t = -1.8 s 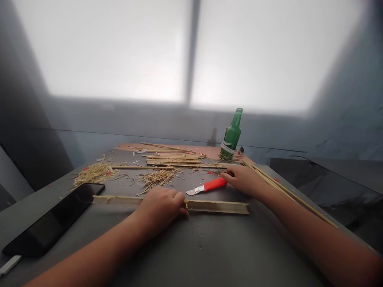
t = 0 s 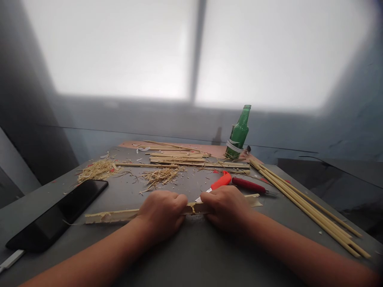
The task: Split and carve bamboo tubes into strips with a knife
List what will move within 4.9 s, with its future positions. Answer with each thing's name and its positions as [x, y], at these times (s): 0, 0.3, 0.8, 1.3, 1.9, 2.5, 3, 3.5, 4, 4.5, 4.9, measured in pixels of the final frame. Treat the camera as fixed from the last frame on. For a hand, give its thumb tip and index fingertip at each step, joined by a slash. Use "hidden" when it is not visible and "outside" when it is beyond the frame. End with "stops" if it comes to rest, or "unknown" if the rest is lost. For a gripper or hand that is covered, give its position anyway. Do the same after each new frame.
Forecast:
split bamboo half-tube: [181, 210] [181, 209] [182, 208] [171, 211] [184, 203] [183, 202] [184, 202] [173, 195] [171, 195] stops
left hand: [175, 211]/[177, 212] [175, 210]/[176, 213] [182, 212]/[180, 211] [185, 211]/[181, 212] [193, 207]/[179, 209] [191, 207]/[178, 207] [190, 209]/[180, 207] [183, 197]/[175, 201] [182, 194]/[175, 197] [182, 193]/[176, 197] [180, 190]/[175, 196]
right hand: [211, 208]/[210, 210] [210, 208]/[209, 210] [211, 210]/[211, 211] [212, 210]/[215, 212] [199, 204]/[210, 207] [200, 206]/[208, 210] [200, 202]/[209, 208] [205, 196]/[195, 196] [201, 211]/[186, 195] [201, 200]/[191, 195] [205, 195]/[195, 190]

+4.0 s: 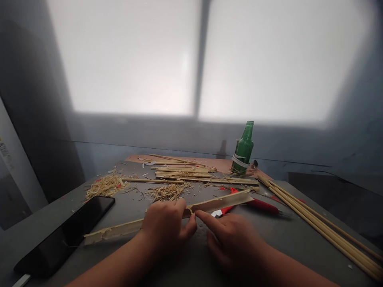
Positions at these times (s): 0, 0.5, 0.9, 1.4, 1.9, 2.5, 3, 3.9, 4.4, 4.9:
split bamboo half-tube: [178, 214] [177, 216] [176, 213] [177, 218] [176, 217] [178, 225] [188, 233] [188, 236] stops
dark red-handled carving knife: [266, 207] [266, 207] [266, 207] [266, 207] [266, 207] [250, 187] [253, 198] [235, 206] [237, 210] [234, 206]
left hand: [190, 214]/[182, 217] [190, 212]/[184, 216] [188, 209]/[183, 215] [192, 211]/[185, 218] [191, 211]/[185, 218] [198, 231]/[191, 230] [202, 240]/[198, 235] [200, 237]/[199, 236] stops
right hand: [211, 234]/[195, 215] [210, 222]/[200, 215] [214, 216]/[204, 210] [213, 224]/[196, 215] [216, 220]/[200, 212] [240, 183]/[234, 181] [253, 202]/[256, 203] [232, 186]/[230, 206] [236, 193]/[232, 212] [233, 190]/[231, 206]

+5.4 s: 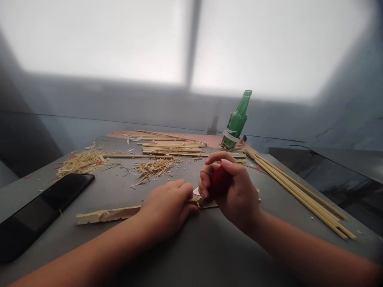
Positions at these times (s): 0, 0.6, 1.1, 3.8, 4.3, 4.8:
split bamboo half-tube: [174, 207] [174, 207] [174, 205] [183, 204] stops
dark red-handled carving knife: [218, 182] [223, 184] [224, 188] hidden hidden hidden
right hand: [219, 161]/[210, 166] [229, 158]/[221, 170] [221, 168]/[214, 184] unknown

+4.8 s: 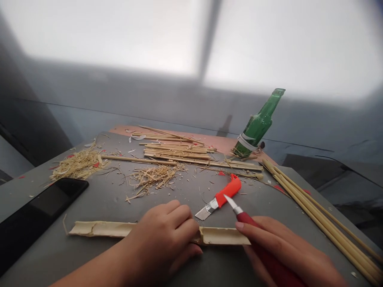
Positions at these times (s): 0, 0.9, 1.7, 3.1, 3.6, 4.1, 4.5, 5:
split bamboo half-tube: [183, 234] [195, 241] [189, 219] [275, 214] [278, 226] [287, 222] [288, 232] [271, 213]
dark red-handled carving knife: hidden [255, 270] outside [258, 285] outside outside outside outside
left hand: [198, 244]/[194, 240] [190, 229]/[189, 237] [200, 229]/[206, 233] [214, 250]/[208, 274] [217, 269]/[212, 277] outside [244, 286]/outside [228, 260]/[209, 275]

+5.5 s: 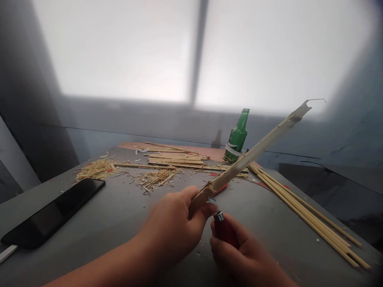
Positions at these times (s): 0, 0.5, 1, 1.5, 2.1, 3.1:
split bamboo half-tube: [229, 175] [232, 180] [226, 175] [231, 178] [236, 178] [234, 176]
dark red-handled carving knife: [224, 229] [222, 227] [223, 228] [226, 233] [228, 236] [229, 230]
left hand: [208, 207]/[197, 216] [208, 205]/[194, 219] [210, 209]/[193, 218] [213, 209]/[195, 222] [210, 210]/[206, 222] [208, 200]/[194, 219]
right hand: [206, 235]/[204, 234] [204, 240]/[210, 236] [207, 243]/[208, 237] [211, 246]/[212, 244] [211, 241]/[210, 245] [209, 234]/[210, 235]

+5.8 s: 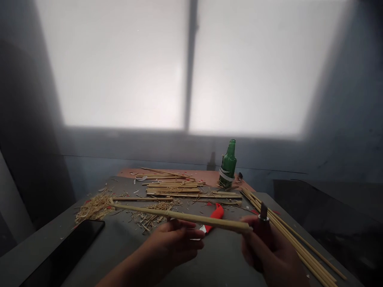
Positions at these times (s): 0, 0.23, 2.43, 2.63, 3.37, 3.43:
split bamboo half-tube: [180, 216] [188, 202] [173, 226] [174, 228] [169, 230] [170, 231]
dark red-handled carving knife: [262, 232] [284, 210] hidden hidden hidden [236, 283]
left hand: [195, 224]/[193, 227] [199, 229]/[194, 246] [189, 255]/[170, 232] [190, 257]/[171, 235] [197, 265]/[180, 246] [199, 268]/[184, 249]
right hand: [244, 222]/[239, 224] [258, 197]/[253, 197] unknown

